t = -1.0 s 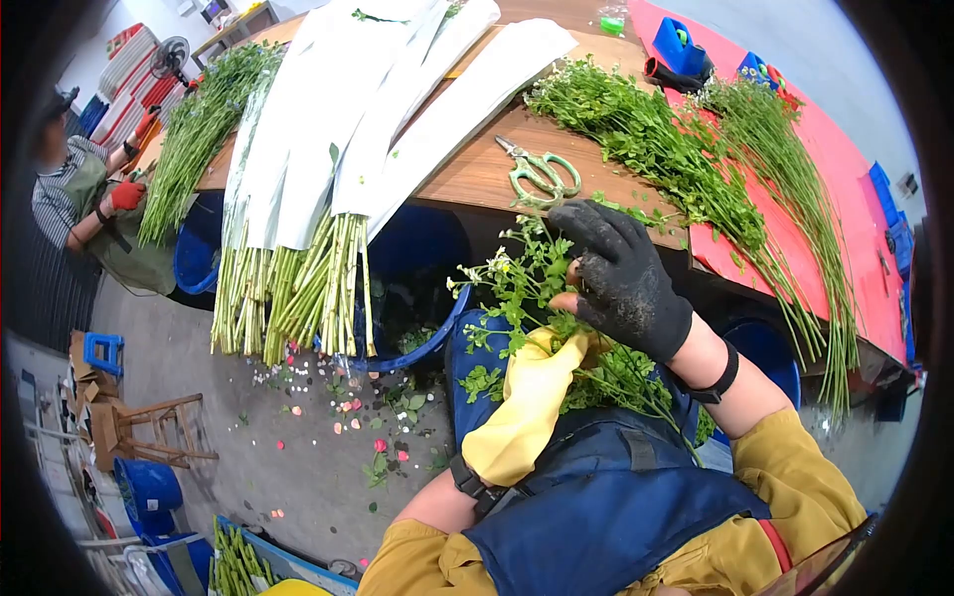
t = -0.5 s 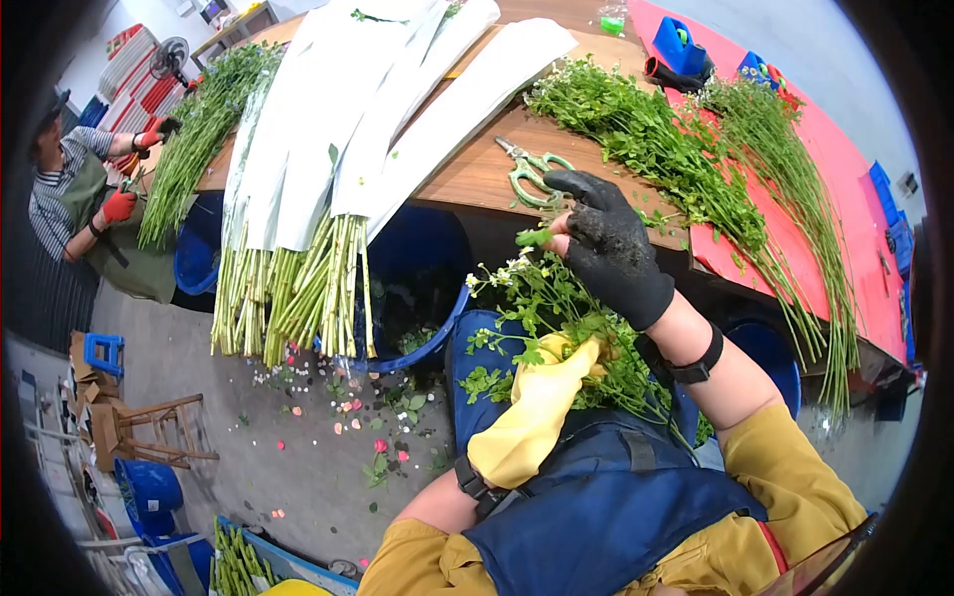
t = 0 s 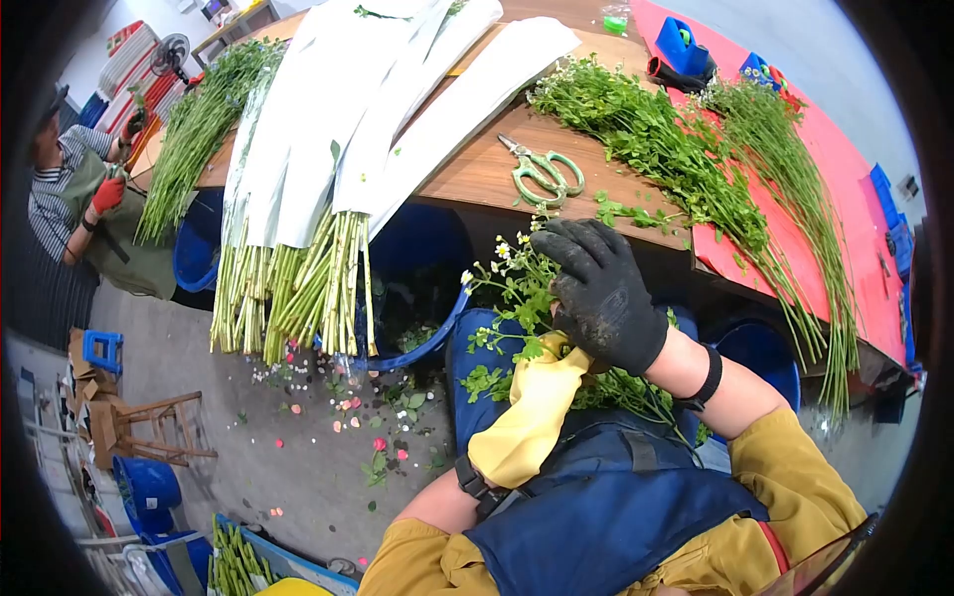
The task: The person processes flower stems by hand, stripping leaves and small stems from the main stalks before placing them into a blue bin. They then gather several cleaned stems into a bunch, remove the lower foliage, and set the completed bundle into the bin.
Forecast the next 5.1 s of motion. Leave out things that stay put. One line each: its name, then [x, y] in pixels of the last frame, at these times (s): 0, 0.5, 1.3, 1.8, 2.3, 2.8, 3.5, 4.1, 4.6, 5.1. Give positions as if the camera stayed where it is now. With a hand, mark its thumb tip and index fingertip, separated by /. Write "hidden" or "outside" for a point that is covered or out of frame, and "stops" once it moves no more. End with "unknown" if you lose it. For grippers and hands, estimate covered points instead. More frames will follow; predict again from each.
left hand: [587, 351]/[581, 342] [596, 348]/[598, 341] [593, 354]/[596, 340] [587, 352]/[591, 338] [581, 355]/[585, 337] [593, 358]/[586, 344] [595, 346]/[588, 335] [593, 349]/[592, 334] [574, 329]/[596, 309] [565, 336]/[576, 298]
right hand: [558, 299]/[559, 284] [559, 344]/[554, 324] [562, 335]/[529, 297] [582, 347]/[573, 325] [563, 358]/[548, 336] [563, 325]/[558, 308] [557, 320]/[557, 300] [598, 313]/[601, 283] [660, 315]/[667, 261] [670, 393]/[674, 390]

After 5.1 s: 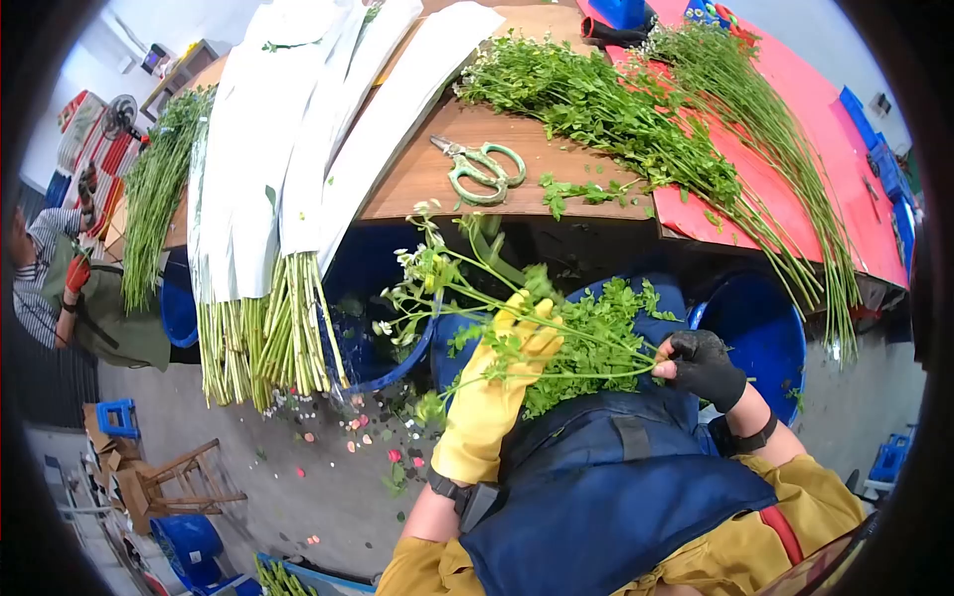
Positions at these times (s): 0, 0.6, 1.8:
left hand: [521, 344]/[531, 297] [566, 333]/[581, 318] [574, 359]/[577, 345]
right hand: [654, 374]/[659, 370] [607, 343]/[604, 312] [547, 337]/[506, 315]

